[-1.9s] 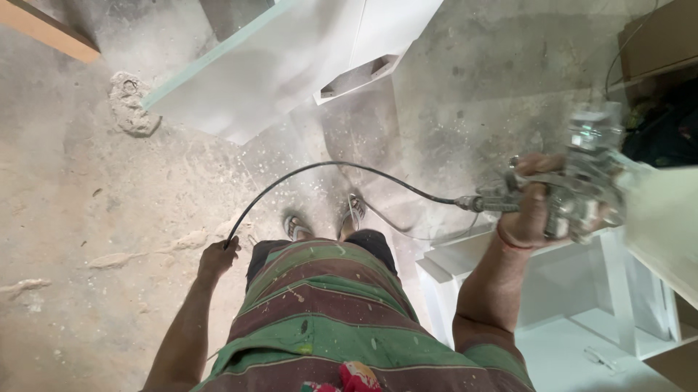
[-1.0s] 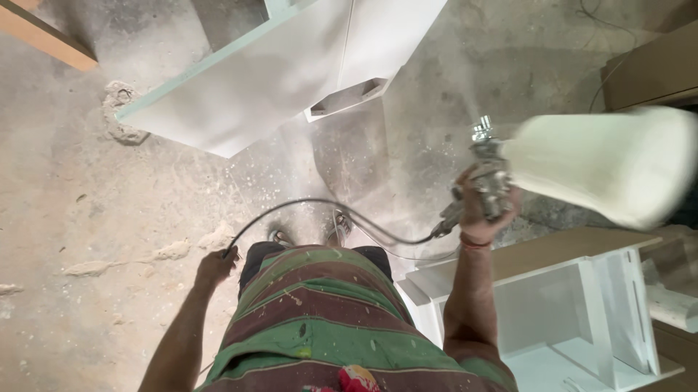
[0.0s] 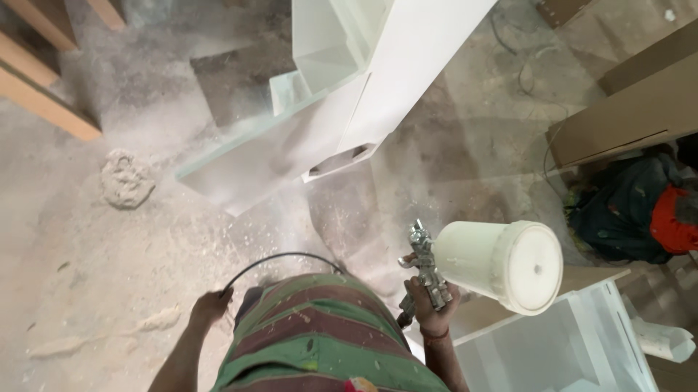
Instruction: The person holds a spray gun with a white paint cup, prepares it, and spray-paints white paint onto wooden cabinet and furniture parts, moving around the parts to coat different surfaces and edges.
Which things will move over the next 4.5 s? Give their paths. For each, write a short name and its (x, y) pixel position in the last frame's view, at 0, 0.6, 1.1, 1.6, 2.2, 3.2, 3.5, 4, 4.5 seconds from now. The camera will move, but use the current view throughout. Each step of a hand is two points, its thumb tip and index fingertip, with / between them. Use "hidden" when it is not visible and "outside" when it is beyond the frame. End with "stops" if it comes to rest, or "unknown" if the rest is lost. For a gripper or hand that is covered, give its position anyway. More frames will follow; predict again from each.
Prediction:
metal spray gun with white paint cup: (458, 261) (464, 266) (533, 257) (489, 215) (450, 206) (438, 199) (481, 202) (567, 219) (449, 201)
black air hose: (294, 254) (300, 253) (335, 246) (333, 259) (321, 275) (323, 275) (333, 266) (353, 228) (330, 271)
left hand: (240, 283)/(236, 298) (254, 277)/(249, 292) (249, 280)/(243, 296) (245, 302)/(240, 319) (246, 310)/(241, 326) (246, 315)/(241, 333) (252, 304)/(248, 321) (255, 294)/(252, 311) (253, 305)/(248, 322)
right hand: (413, 279)/(417, 264) (422, 283)/(437, 257) (507, 264)/(501, 237) (455, 234)/(476, 224) (429, 232)/(437, 223) (429, 226)/(438, 211) (454, 223)/(460, 214) (501, 223)/(522, 214) (432, 227)/(439, 215)

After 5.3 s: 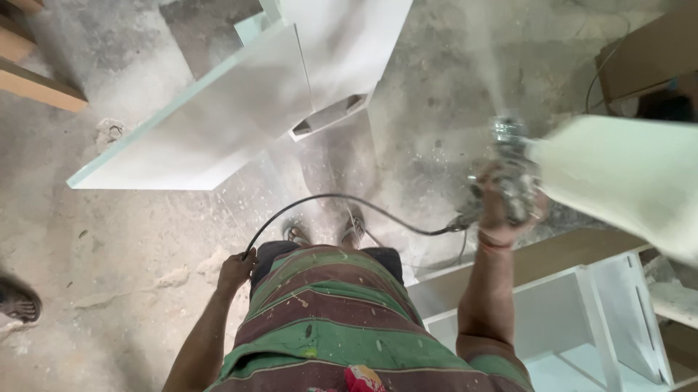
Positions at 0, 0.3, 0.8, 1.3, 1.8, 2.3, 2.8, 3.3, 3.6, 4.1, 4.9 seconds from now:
metal spray gun with white paint cup: (551, 174) (458, 147) (531, 158) (643, 191) (469, 140) (482, 165) (585, 150) (667, 32) outside outside outside
black air hose: (344, 196) (330, 224) (347, 203) (357, 162) (334, 219) (335, 202) (366, 174) (419, 120) (427, 103) (438, 46) (498, 70)
left hand: (260, 246)/(259, 261) (263, 258)/(262, 272) (268, 240)/(267, 253) (267, 233)/(268, 248) (263, 250)/(264, 265) (277, 237)/(275, 252) (320, 200)/(314, 214) (376, 155)/(372, 168) (391, 140)/(387, 160) (397, 104)/(399, 125) (467, 131)/(468, 149)
right hand: (508, 190)/(521, 169) (434, 175)/(442, 164) (488, 179)/(489, 170) (566, 186)/(595, 157) (442, 165)/(451, 153) (453, 192)/(459, 179) (541, 184)/(564, 155) (628, 72)/(646, 33) (624, 18)/outside outside outside

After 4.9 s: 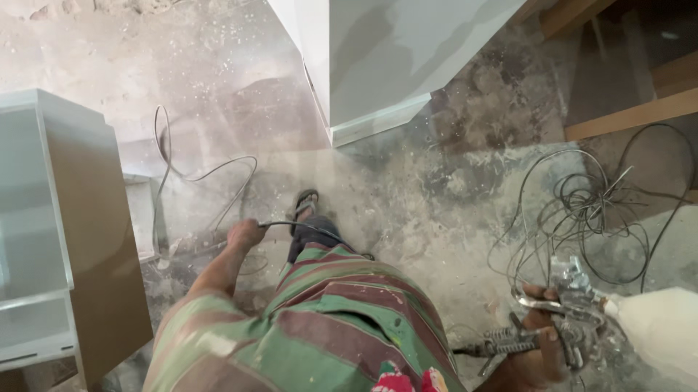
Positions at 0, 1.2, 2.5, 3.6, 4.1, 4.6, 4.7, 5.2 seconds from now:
metal spray gun with white paint cup: (611, 318) (424, 213) (421, 199) (447, 192) (498, 203) (524, 217) (485, 197) (472, 192)
black air hose: (305, 225) (323, 281) (320, 271) (323, 261) (330, 247) (333, 235) (335, 246) (336, 257)
left hand: (276, 222)/(261, 226) (273, 325)/(282, 341) (263, 319)/(275, 330) (257, 307)/(268, 320) (258, 295)/(270, 309) (258, 294)/(271, 308) (261, 298)/(273, 312) (267, 297)/(278, 311)
right hand: (529, 314)/(558, 291) (403, 244)/(411, 233) (408, 229)/(414, 221) (427, 222)/(435, 216) (448, 227)/(459, 217) (462, 231)/(477, 221) (445, 222)/(453, 215) (449, 220)/(459, 211)

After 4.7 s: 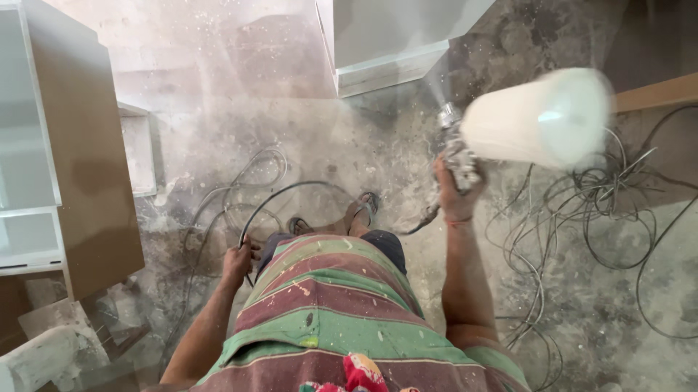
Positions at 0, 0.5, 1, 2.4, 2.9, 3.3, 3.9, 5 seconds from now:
metal spray gun with white paint cup: (487, 136) (474, 133) (593, 191) (499, 132) (484, 135) (605, 205) (445, 133) (480, 129)
black air hose: (325, 183) (325, 195) (343, 145) (335, 179) (331, 191) (345, 147) (328, 192) (350, 192)
left hand: (248, 232)/(260, 248) (254, 232)/(264, 248) (249, 222)/(263, 238) (254, 226)/(265, 242) (256, 226)/(265, 242) (250, 215)/(262, 231) (258, 225)/(266, 242) (283, 229)/(291, 244)
right hand: (441, 162)/(450, 155) (447, 163)/(458, 154) (516, 193)/(519, 164) (457, 158)/(468, 150) (453, 163)/(463, 153) (567, 216)/(519, 176) (428, 166)/(435, 156) (459, 164)/(466, 157)

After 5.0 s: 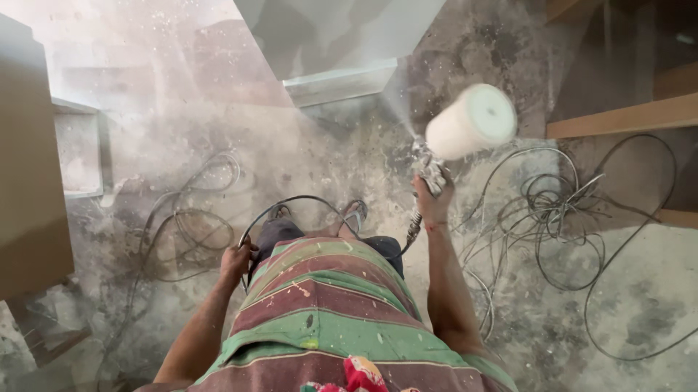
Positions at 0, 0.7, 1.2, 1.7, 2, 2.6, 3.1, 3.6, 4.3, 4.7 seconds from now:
metal spray gun with white paint cup: (445, 145) (620, 201) (461, 140) (538, 158) (632, 205) (458, 143) (615, 190) (468, 142) (647, 214) (546, 148)
black air hose: (318, 198) (349, 155) (328, 199) (344, 176) (355, 142) (334, 195) (353, 151) (332, 194) (367, 139) (369, 157)
left hand: (250, 231)/(258, 246) (254, 215)/(264, 231) (256, 233)/(265, 248) (258, 220)/(267, 236) (256, 218)/(267, 235) (260, 230)/(267, 245) (253, 212)/(264, 229) (256, 225)/(264, 241) (263, 189)/(274, 208) (289, 195)/(297, 211)
right hand: (424, 177)/(431, 171) (517, 186)/(553, 181) (444, 170)/(450, 163) (474, 177)/(487, 168) (519, 186)/(550, 172) (443, 172)/(449, 165) (521, 182)/(548, 167) (445, 170)/(453, 164) (547, 201)/(561, 184) (495, 169)/(509, 160)

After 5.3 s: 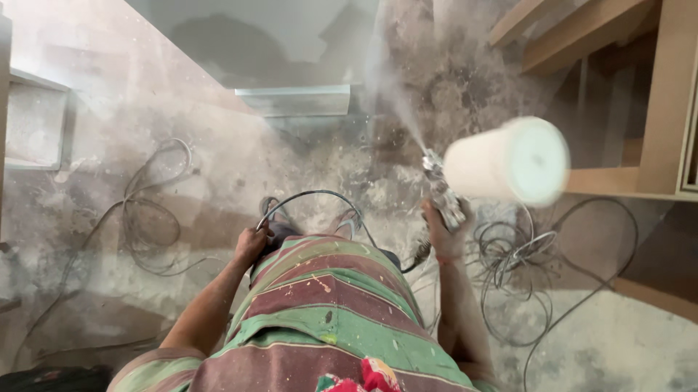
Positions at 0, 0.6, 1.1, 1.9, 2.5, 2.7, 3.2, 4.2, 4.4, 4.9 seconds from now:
metal spray gun with white paint cup: (467, 174) (571, 188) (427, 157) (498, 37) outside outside (466, 5) outside outside (386, 56)
black air hose: (336, 194) (350, 157) (330, 190) (271, 169) (333, 207) (352, 205) (359, 204) (363, 196) (349, 185) (377, 198)
left hand: (269, 218)/(273, 233) (273, 208)/(282, 226) (281, 217)/(283, 225) (258, 193)/(269, 210) (326, 261)/(339, 272) (343, 274)/(358, 284) (358, 293)/(369, 291) (350, 287)/(366, 288) (345, 288)/(362, 289) (380, 276)/(388, 276)
right hand: (429, 197)/(440, 188) (486, 197)/(495, 185) (413, 190)/(419, 182) (414, 116)/(412, 99) (415, 60)/(401, 31) (434, 54)/(427, 27) (446, 90)/(466, 57) (473, 69)/(476, 34) (513, 16)/outside (409, 91)/(401, 66)

